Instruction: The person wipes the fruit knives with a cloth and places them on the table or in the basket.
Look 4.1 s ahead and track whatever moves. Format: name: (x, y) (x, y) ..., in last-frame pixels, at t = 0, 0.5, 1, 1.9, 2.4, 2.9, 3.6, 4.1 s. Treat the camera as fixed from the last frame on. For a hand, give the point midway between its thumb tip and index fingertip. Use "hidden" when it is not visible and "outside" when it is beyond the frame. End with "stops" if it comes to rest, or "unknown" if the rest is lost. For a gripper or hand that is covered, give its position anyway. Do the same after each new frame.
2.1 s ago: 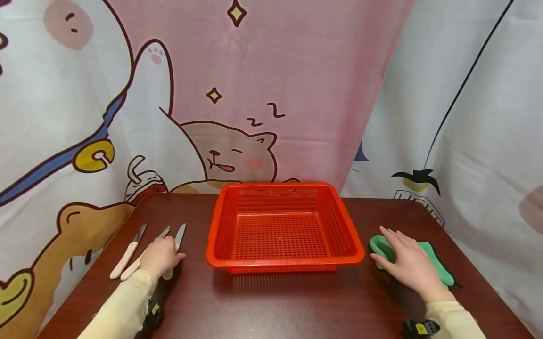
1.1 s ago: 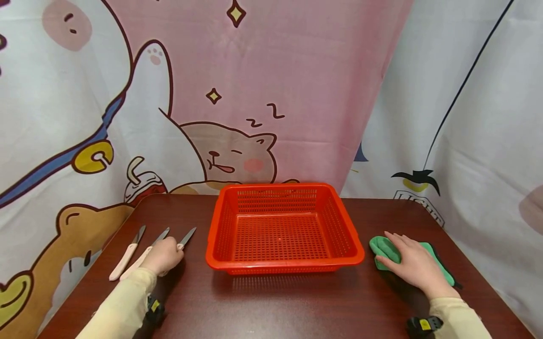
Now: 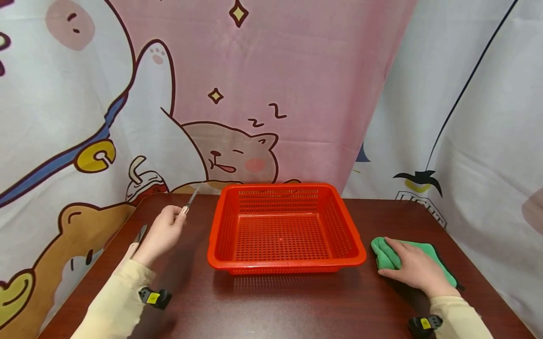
fruit knife with cream handle: (185, 210) (201, 205) (221, 206) (250, 209) (262, 212) (271, 220) (274, 226) (276, 224)
green cloth: (401, 256) (398, 256) (394, 255) (373, 212) (322, 214) (294, 219) (296, 217) (307, 204)
left hand: (189, 215) (208, 210) (229, 212) (258, 211) (271, 215) (277, 223) (283, 225) (285, 226)
right hand: (389, 256) (393, 257) (397, 255) (382, 213) (330, 214) (303, 221) (305, 217) (317, 204)

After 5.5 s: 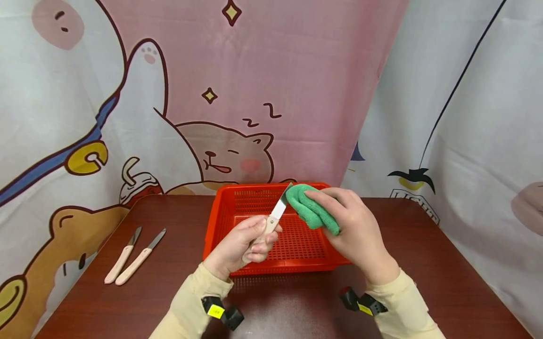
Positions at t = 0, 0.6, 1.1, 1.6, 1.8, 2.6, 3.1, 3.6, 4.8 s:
green cloth: (312, 207) (297, 221) (294, 224) (299, 219) (302, 215) (317, 205) (326, 202) (303, 218) (300, 215)
right hand: (324, 206) (305, 222) (301, 225) (308, 218) (311, 215) (329, 205) (334, 203) (313, 218) (310, 216)

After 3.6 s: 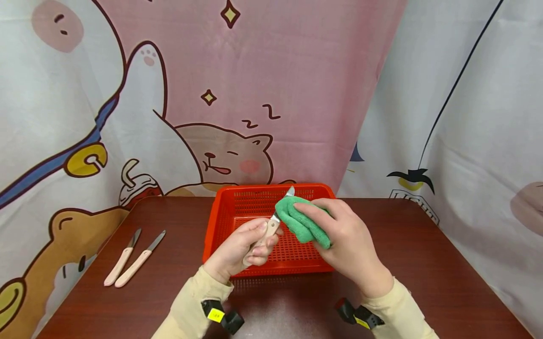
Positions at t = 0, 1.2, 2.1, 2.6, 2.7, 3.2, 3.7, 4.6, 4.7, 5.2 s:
green cloth: (302, 219) (299, 216) (313, 205) (322, 202) (323, 203) (324, 206) (325, 207) (332, 207) (330, 207) (300, 223)
left hand: (280, 230) (283, 234) (284, 236) (283, 236) (282, 236) (282, 230) (280, 225) (270, 229) stops
right hand: (312, 219) (309, 217) (323, 206) (331, 203) (332, 204) (334, 206) (336, 208) (343, 207) (342, 208) (311, 222)

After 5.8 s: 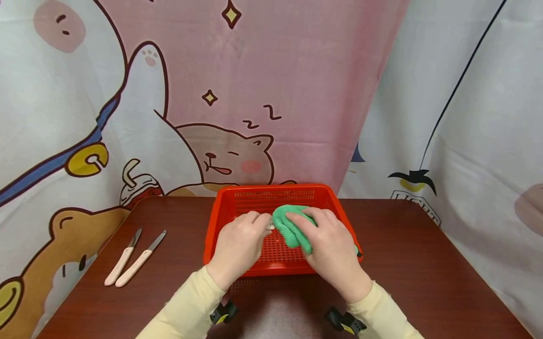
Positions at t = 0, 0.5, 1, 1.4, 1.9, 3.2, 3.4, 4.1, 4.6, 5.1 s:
green cloth: (294, 225) (307, 221) (322, 217) (327, 215) (308, 226) (311, 223) (315, 222) (319, 220) (302, 227) (295, 230)
right hand: (302, 227) (317, 222) (333, 218) (339, 216) (318, 225) (319, 225) (324, 223) (328, 221) (310, 229) (299, 235)

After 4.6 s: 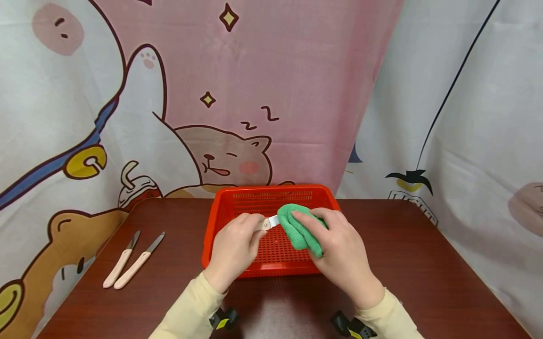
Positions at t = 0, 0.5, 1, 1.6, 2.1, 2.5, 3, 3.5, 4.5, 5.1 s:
fruit knife with cream handle: (266, 225) (268, 227) (270, 228) (271, 228) (268, 228) (266, 221) (274, 209) (273, 194) (269, 208) (264, 216)
green cloth: (300, 227) (293, 230) (294, 230) (307, 224) (327, 217) (346, 217) (367, 219) stops
left hand: (271, 228) (276, 229) (278, 230) (277, 233) (275, 232) (274, 226) (281, 213) (280, 198) (274, 212) (271, 218)
right hand: (308, 228) (297, 234) (299, 234) (314, 226) (337, 219) (356, 218) (376, 221) stops

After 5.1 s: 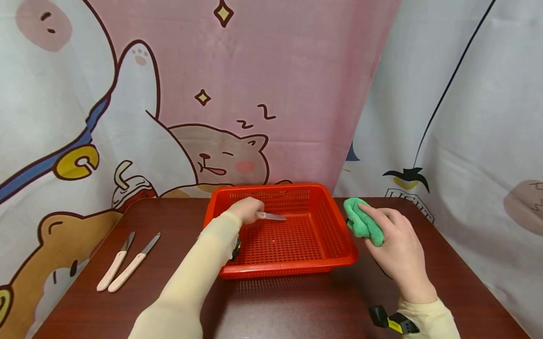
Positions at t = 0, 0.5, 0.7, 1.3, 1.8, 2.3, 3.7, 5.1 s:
green cloth: (363, 219) (363, 220) (363, 220) (364, 220) (364, 220) (363, 220) (346, 219) (321, 223)
left hand: (269, 218) (267, 220) (267, 221) (268, 220) (272, 207) (272, 190) (179, 217) (143, 266)
right hand: (371, 221) (371, 222) (371, 222) (371, 222) (371, 222) (370, 222) (353, 220) (328, 225)

